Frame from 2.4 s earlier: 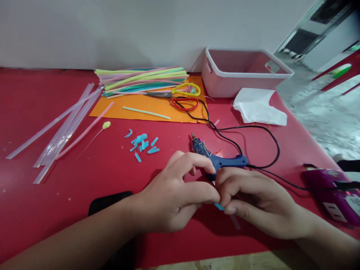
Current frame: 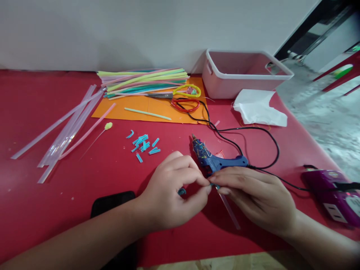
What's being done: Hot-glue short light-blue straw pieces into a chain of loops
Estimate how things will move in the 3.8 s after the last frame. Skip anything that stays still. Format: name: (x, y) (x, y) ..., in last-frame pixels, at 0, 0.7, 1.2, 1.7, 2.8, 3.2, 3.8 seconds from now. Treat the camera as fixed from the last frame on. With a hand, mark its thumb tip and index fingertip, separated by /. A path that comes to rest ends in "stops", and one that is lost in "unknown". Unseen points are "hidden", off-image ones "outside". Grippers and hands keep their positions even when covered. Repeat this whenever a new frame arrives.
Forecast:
blue hot glue gun: (210, 160) (210, 160) (210, 160) (210, 160) (210, 160) (210, 162) (263, 182)
short light-blue straw piece: (213, 184) (211, 188) (210, 186) (209, 188) (216, 182) (201, 157) (190, 145)
left hand: (208, 185)/(207, 193) (205, 193)/(202, 201) (201, 194)/(198, 201) (202, 198)/(199, 205) (207, 185)/(207, 191) (195, 162)/(195, 166) (189, 150)/(188, 152)
right hand: (221, 188)/(212, 184) (216, 188)/(213, 189) (217, 187)/(215, 189) (216, 189)/(216, 194) (220, 185)/(221, 191) (225, 167)/(215, 152) (233, 169)/(237, 171)

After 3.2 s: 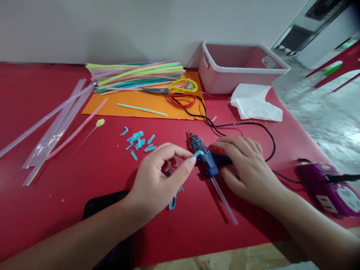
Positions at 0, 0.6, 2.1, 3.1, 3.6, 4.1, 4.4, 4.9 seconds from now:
blue hot glue gun: (207, 158) (261, 178) (244, 177) (251, 179) (245, 183) stops
short light-blue straw piece: (198, 153) (187, 141) (195, 148) stops
left hand: (192, 159)/(192, 163) (185, 147)/(185, 149) (191, 154)/(192, 157) (191, 155)/(191, 159) (189, 156)/(190, 161) (188, 157)/(189, 162) (188, 156)/(190, 161) (186, 158)/(188, 164)
right hand: (223, 163)/(212, 148) (231, 165)/(235, 167) (226, 171)/(226, 166) (229, 171)/(228, 168) (225, 174)/(226, 171) (225, 174)/(225, 169) stops

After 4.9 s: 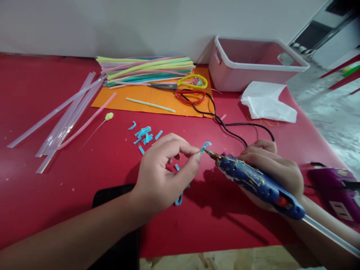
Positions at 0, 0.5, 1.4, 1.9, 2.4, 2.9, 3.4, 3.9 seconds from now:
blue hot glue gun: (258, 183) (258, 184) (266, 181) (266, 186) (286, 187) (277, 196) (275, 195) (271, 193)
short light-blue straw piece: (205, 146) (205, 146) (203, 149) (213, 153) (216, 155) (222, 168) (222, 166) (221, 163)
left hand: (196, 154)/(198, 160) (196, 156)/(196, 164) (194, 159)/(196, 170) (205, 160)/(208, 164) (206, 159)/(209, 165) (212, 169)/(215, 175) (213, 171)/(213, 174) (212, 170)/(210, 177)
right hand: (235, 175)/(236, 169) (236, 175)/(237, 169) (238, 170)/(241, 168) (237, 172)/(240, 170) (246, 168)/(248, 174) (243, 178)/(245, 176) (242, 178)/(242, 176) (239, 178)/(242, 175)

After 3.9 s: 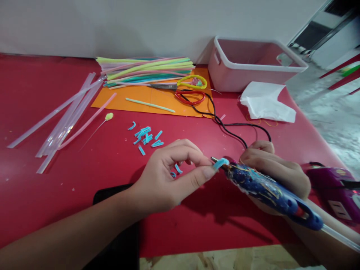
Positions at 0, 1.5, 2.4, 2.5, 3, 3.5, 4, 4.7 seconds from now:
blue hot glue gun: (270, 193) (275, 196) (220, 160) stops
short light-blue straw piece: (220, 163) (216, 157) (239, 205) (241, 210) (236, 198) (235, 198) (233, 202) (232, 198)
left hand: (211, 170)/(210, 177) (209, 165)/(204, 172) (212, 189)/(226, 192) (215, 192)/(227, 197) (211, 193)/(228, 189) (213, 196)/(226, 195) (216, 197)/(225, 198) (214, 196)/(224, 194)
right hand: (238, 178)/(241, 175) (243, 177)/(243, 176) (259, 163)/(244, 159) (263, 184)/(257, 184) (241, 208)/(237, 202) (235, 207)/(233, 203) (234, 211)/(238, 209) (233, 207)/(240, 216)

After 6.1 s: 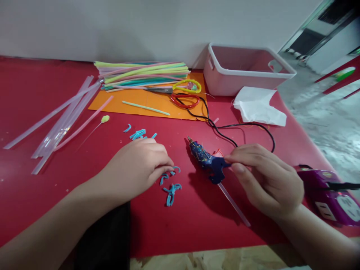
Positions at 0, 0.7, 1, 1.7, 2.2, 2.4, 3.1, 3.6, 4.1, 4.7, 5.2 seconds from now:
short light-blue straw piece: hidden hidden hidden (190, 159) (179, 154) (178, 154) (177, 148) (199, 166) (197, 170) (199, 167) (195, 171)
left hand: (170, 167)/(170, 170) (151, 149)/(149, 146) (151, 145)/(148, 149) (186, 162)/(184, 164) (170, 158)/(170, 161) (172, 154)/(177, 151) (176, 150)/(177, 151) (187, 168)/(196, 157) (192, 170)/(196, 170) (191, 173)/(191, 178) (190, 174)/(185, 183)
right hand: (234, 165)/(224, 162) (231, 162)/(212, 153) (231, 162)/(212, 155) (209, 169)/(208, 160) (182, 132)/(191, 142) (248, 18)/(236, 55) (249, 37)/(243, 37) (201, 167)/(199, 163) (204, 171)/(202, 171) (201, 170)/(197, 166) (201, 169)/(194, 170)

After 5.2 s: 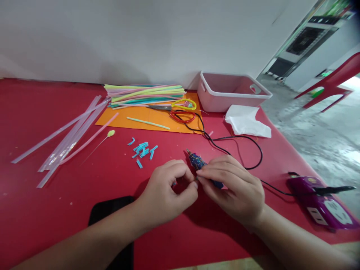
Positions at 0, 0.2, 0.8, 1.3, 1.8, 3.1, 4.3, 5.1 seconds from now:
blue hot glue gun: (202, 167) (202, 167) (202, 167) (202, 167) (202, 167) (202, 167) (223, 177) (239, 185)
short light-blue straw piece: (196, 178) (196, 179) (197, 176) (200, 186) (200, 180) (200, 182) (184, 160) (190, 163)
left hand: (192, 182)/(188, 190) (192, 184)/(187, 192) (192, 185)/(189, 194) (193, 192)/(191, 197) (192, 182)/(189, 192) (192, 180)/(191, 188) (180, 162)/(181, 169) (187, 168)/(181, 177)
right hand: (202, 177)/(196, 177) (202, 178)/(195, 179) (208, 173)/(207, 169) (204, 188)/(203, 191) (207, 184)/(200, 179) (203, 186)/(199, 178) (221, 177)/(220, 168) (220, 186)/(221, 179)

